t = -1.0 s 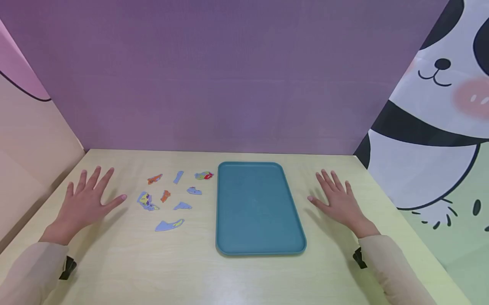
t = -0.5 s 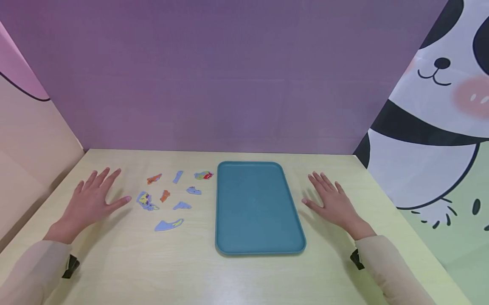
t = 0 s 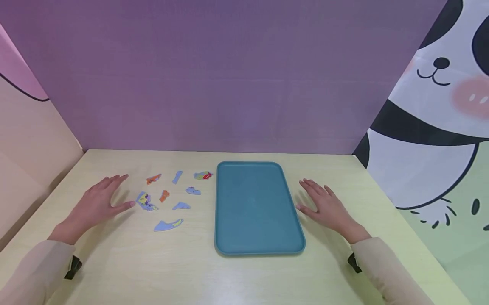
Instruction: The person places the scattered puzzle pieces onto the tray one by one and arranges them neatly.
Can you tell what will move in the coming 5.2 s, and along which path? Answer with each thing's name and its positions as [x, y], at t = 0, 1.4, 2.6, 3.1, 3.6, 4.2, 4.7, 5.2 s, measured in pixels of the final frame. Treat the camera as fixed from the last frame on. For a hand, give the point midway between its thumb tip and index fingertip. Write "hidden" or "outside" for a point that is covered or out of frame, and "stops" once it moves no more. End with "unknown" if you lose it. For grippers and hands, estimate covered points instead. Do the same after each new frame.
left hand: [145, 189] [157, 200] stops
right hand: [306, 193] [298, 207] unknown

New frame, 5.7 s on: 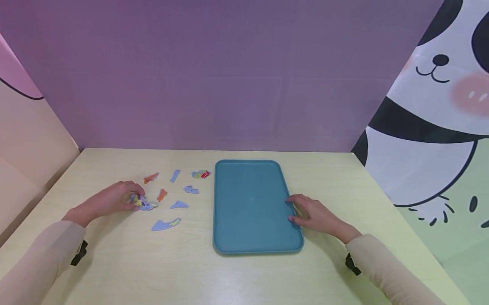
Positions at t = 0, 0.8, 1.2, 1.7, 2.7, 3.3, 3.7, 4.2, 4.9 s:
large blue and yellow puzzle piece: [141, 202] [141, 203] [143, 202] [149, 198] [179, 194] [201, 189] [210, 186] [220, 176] [226, 171]
left hand: [155, 202] [154, 202] [154, 201] [161, 197] [193, 193] [211, 189] [219, 184] [228, 176] [234, 170]

